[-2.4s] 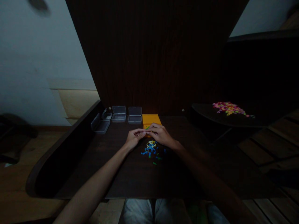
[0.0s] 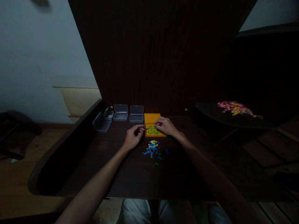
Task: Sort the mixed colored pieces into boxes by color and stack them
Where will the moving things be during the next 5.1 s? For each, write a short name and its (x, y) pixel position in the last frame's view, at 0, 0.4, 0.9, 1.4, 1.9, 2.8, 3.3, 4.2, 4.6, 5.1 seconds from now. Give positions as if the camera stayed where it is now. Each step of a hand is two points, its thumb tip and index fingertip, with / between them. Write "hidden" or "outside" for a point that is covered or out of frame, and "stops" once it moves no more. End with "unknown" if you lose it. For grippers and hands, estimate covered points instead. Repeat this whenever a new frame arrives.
small green piece: (160, 158) (160, 158) (160, 158) hidden hidden hidden hidden hidden (167, 136) (163, 129)
left hand: (144, 132)/(145, 127) (144, 132)/(147, 130) (144, 133)/(147, 131) (151, 157)/(154, 155) (150, 161)/(153, 158) (149, 158)/(153, 158) (156, 154)/(158, 155) (156, 163)/(161, 165) stops
right hand: (156, 125)/(155, 126) (154, 126)/(153, 127) (157, 128)/(153, 128) (161, 154)/(158, 153) (161, 161)/(159, 159) (161, 157)/(157, 156) (173, 161)/(166, 161) (171, 163)/(169, 162) (167, 137)/(167, 137) (165, 131)/(163, 131)

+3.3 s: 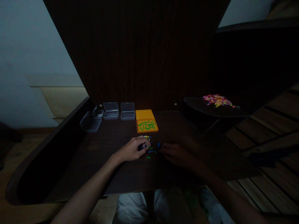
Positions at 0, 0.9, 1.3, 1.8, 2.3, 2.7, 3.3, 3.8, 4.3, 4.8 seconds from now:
small green piece: (149, 157) (150, 156) (151, 156) hidden hidden hidden hidden hidden (134, 125) hidden
small green piece: hidden hidden (158, 130) (154, 125) (153, 125) hidden hidden hidden hidden hidden
left hand: (147, 148)/(150, 150) (148, 158)/(153, 159) (149, 157)/(153, 158) (148, 158)/(154, 159) (149, 153)/(153, 155) (144, 137)/(146, 136) (141, 133)/(145, 129) (135, 126)/(136, 121) stops
right hand: (164, 154)/(158, 154) (163, 155)/(161, 155) (158, 131)/(157, 132) (156, 126)/(154, 126) (156, 126)/(152, 126) (147, 131)/(147, 133) (142, 131)/(143, 130) (138, 122)/(139, 122) (139, 122)/(138, 123) (141, 121)/(138, 121)

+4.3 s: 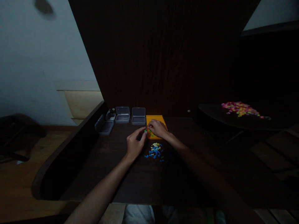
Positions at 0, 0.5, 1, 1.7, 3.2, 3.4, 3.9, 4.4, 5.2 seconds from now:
left hand: (146, 133)/(146, 129) (146, 133)/(146, 128) (147, 135)/(145, 128) (149, 137)/(145, 127) (156, 151)/(159, 151) (160, 157)/(162, 157) (158, 157)/(160, 157) (162, 157)/(164, 159) (160, 155)/(162, 157)
right hand: (149, 127)/(148, 128) (152, 127)/(149, 127) (149, 135)/(144, 134) (151, 133)/(147, 133) (163, 149)/(161, 150) (167, 157)/(164, 158) (171, 160)/(169, 162) (169, 161)/(166, 161) (168, 152)/(168, 152)

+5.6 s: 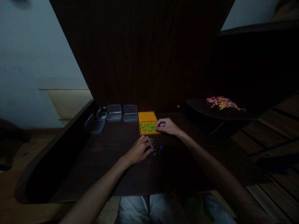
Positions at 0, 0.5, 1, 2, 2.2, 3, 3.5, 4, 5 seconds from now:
left hand: (153, 150)/(153, 151) (151, 151)/(153, 151) (152, 150)/(154, 150) (149, 141)/(151, 142) (149, 141)/(151, 141) (147, 140)/(149, 139) (147, 137)/(146, 136) (149, 138)/(145, 137) (145, 138)/(147, 137)
right hand: (155, 130)/(156, 129) (153, 125)/(152, 125) (154, 124)/(151, 124) (153, 124)/(152, 124) (154, 124)/(152, 124) (154, 123)/(153, 123) (149, 138)/(146, 136) (149, 140)/(147, 139) (156, 124)/(154, 124)

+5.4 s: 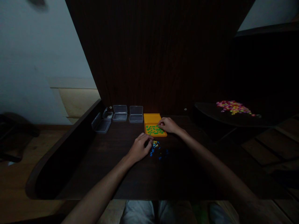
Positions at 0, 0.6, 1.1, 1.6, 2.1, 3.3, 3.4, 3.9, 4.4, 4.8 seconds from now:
left hand: (151, 141)/(154, 142) (151, 141)/(154, 142) (151, 141)/(155, 142) (152, 142)/(155, 142) (149, 139)/(151, 139) (144, 146)/(148, 145) (145, 148)/(148, 146) (145, 146)/(148, 146) (147, 149)/(149, 144) (148, 147)/(150, 146)
right hand: (160, 126)/(158, 126) (160, 126)/(158, 128) (159, 125)/(159, 128) (160, 125)/(157, 126) (160, 126)/(157, 126) (154, 144)/(150, 144) (154, 147)/(149, 146) (157, 149)/(152, 148) (162, 146)/(156, 143) (165, 145)/(159, 145)

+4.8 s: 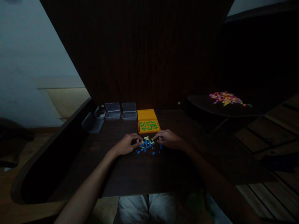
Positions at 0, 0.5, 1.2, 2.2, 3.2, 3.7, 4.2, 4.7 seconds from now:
left hand: (142, 143)/(144, 142) (141, 144)/(142, 144) (140, 146)/(142, 147) (140, 148)/(144, 149) (147, 141)/(145, 142) (148, 140)/(147, 142) (147, 138)/(147, 141) (142, 135)/(143, 137)
right hand: (159, 141)/(153, 140) (158, 142)/(153, 142) (148, 149)/(143, 150) (153, 141)/(148, 142) (146, 146)/(142, 143) (147, 142)/(144, 141) (149, 141)/(145, 141) (156, 127)/(155, 127)

